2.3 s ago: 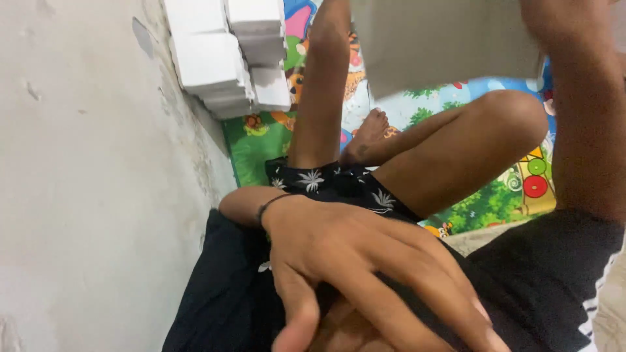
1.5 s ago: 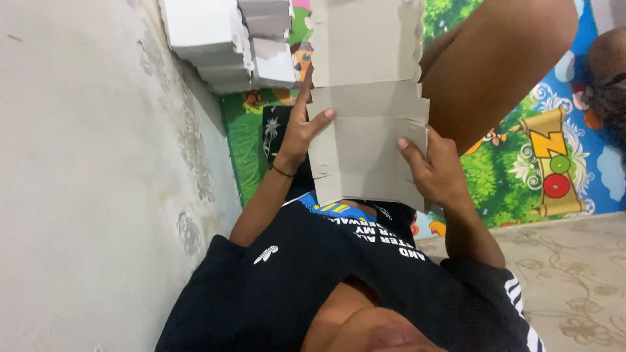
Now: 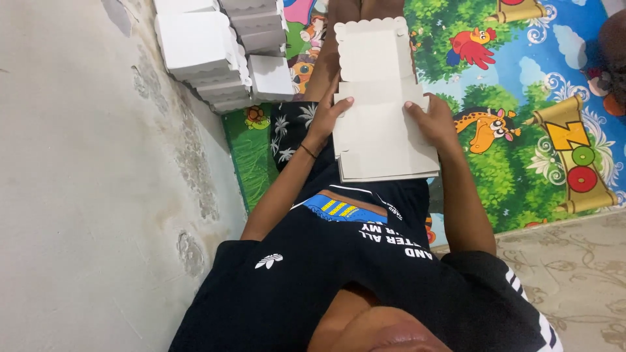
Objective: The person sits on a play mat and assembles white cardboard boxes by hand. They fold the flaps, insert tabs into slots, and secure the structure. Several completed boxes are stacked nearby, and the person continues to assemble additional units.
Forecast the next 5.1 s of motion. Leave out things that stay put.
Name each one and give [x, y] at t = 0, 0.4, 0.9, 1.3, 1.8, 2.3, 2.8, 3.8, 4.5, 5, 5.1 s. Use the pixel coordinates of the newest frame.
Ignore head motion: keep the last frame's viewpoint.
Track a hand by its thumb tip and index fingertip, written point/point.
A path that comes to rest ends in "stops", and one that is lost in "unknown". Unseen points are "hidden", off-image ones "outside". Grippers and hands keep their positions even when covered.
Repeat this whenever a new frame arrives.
stack of flat white cardboard box blanks: [381, 106] [382, 92] [370, 120] [366, 136] [383, 101] stops
white scalloped cardboard box blank: [381, 102] [381, 86] [367, 115] [364, 129] [362, 127] [362, 129] [362, 131] [363, 128] [361, 97] [337, 116] [326, 110]
left hand: [352, 97]/[342, 69] [350, 69]/[347, 48] [331, 117]/[325, 94] [320, 114]/[322, 114] [319, 93]/[322, 92] [321, 91]/[328, 92] [338, 119]/[331, 97] [334, 104]/[332, 99] [323, 111]/[314, 97] [384, 168]/[377, 116] [377, 165]/[372, 108]
right hand: [407, 101]/[413, 100] [415, 88]/[418, 89] [407, 123]/[420, 108] [400, 126]/[413, 116] [396, 100]/[405, 87] [396, 100]/[402, 86] [391, 112]/[400, 94] [396, 100]/[399, 87] [394, 119]/[398, 92] [365, 133]/[380, 88] [359, 125]/[371, 87]

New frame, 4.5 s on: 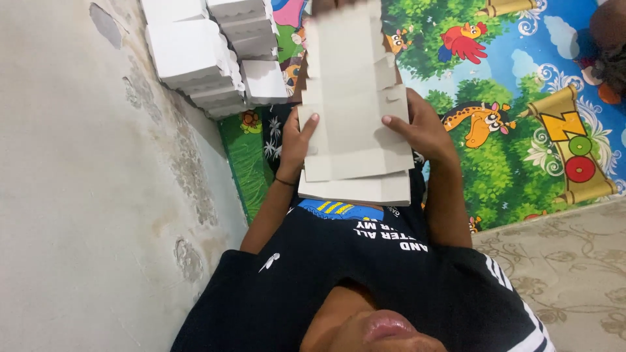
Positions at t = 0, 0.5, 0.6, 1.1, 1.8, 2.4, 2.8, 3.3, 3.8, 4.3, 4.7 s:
white scalloped cardboard box blank: [352, 98] [329, 118] [318, 113] [318, 110] [322, 117] [315, 117] [313, 117] [310, 115] [306, 115] [308, 117] [302, 111]
left hand: [316, 114]/[306, 100] [378, 167]/[368, 116] [371, 164]/[363, 108] [362, 165]/[360, 135] [344, 160]/[356, 150] [356, 168]/[352, 152] [348, 164]/[349, 154] [339, 144]/[344, 142] [339, 159]/[336, 139] [334, 163]/[334, 141] [332, 154]/[326, 134]
right hand: [386, 117]/[389, 91] [357, 133]/[370, 88] [351, 126]/[362, 88] [357, 152]/[342, 119] [356, 152]/[351, 147] [358, 139]/[354, 132] [359, 138]/[352, 131] [354, 149]/[347, 127] [345, 156]/[340, 128] [336, 156]/[329, 148] [334, 157]/[329, 148]

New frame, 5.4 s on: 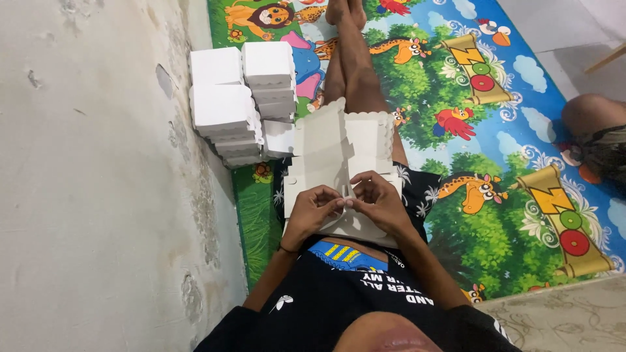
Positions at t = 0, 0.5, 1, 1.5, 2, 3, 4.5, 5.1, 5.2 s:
white scalloped cardboard box blank: [321, 164] [320, 168] [318, 162] [322, 162] [327, 166] [329, 160] [344, 156] [355, 152] [355, 148]
left hand: [345, 201]/[341, 198] [342, 206]/[340, 205] [347, 203]/[345, 205] [344, 207]/[345, 209] [344, 205]/[346, 209] [348, 210]/[347, 205] [328, 195]/[315, 172] [340, 196]/[336, 187] [341, 195]/[337, 187]
right hand: [348, 205]/[351, 183] [347, 206]/[350, 186] [346, 204]/[348, 184] [348, 208]/[347, 188] [349, 208]/[349, 211] [351, 220]/[354, 223] [384, 186]/[385, 181] [344, 212]/[344, 200] [347, 201]/[347, 190]

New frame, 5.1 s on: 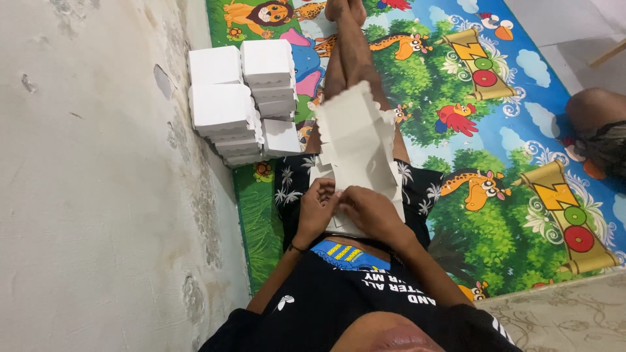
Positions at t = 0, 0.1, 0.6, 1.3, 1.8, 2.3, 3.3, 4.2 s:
white scalloped cardboard box blank: [354, 149] [353, 145] [352, 135] [342, 133] [333, 135] [330, 133] [319, 145] [310, 132]
left hand: [339, 193]/[335, 184] [340, 192]/[336, 184] [345, 196]/[342, 183] [323, 181]/[321, 176] [322, 180]/[318, 176] [322, 182]/[318, 178] [320, 180]/[313, 175] [329, 181]/[320, 173]
right hand: [344, 209]/[344, 197] [346, 198]/[346, 187] [351, 185]/[350, 187] [333, 228]/[329, 208] [331, 222]/[329, 205] [330, 221]/[332, 199] [344, 207]/[335, 197] [341, 186]/[338, 176]

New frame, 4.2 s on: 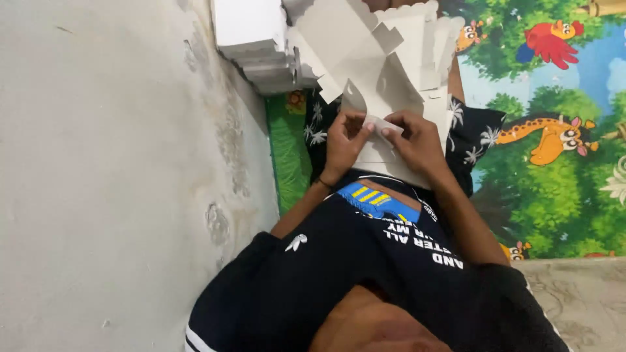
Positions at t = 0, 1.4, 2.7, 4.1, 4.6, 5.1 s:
white scalloped cardboard box blank: [362, 66] [393, 60] [390, 52] [382, 53] [365, 66] [364, 64]
left hand: [375, 127]/[366, 117] [386, 127]/[384, 131] [380, 124]/[372, 131] [384, 128]/[377, 133] stops

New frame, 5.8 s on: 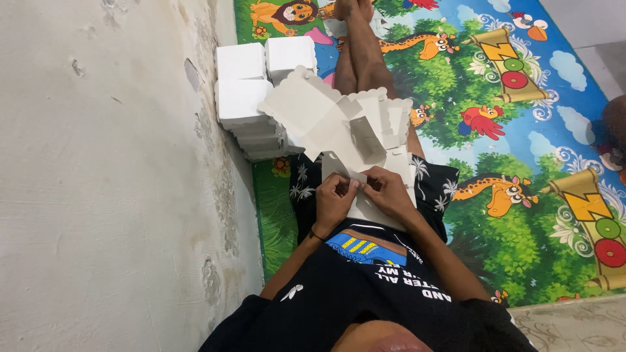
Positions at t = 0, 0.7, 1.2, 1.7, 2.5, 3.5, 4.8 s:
white scalloped cardboard box blank: [329, 130] [328, 130] [343, 122] [334, 124] [326, 130] [334, 125] [356, 129]
left hand: [357, 182]/[350, 186] [354, 183]/[348, 186] [356, 185]/[351, 189] [356, 185]/[354, 189] [362, 183]/[355, 185] [362, 185]/[355, 185] [361, 187]/[349, 165]

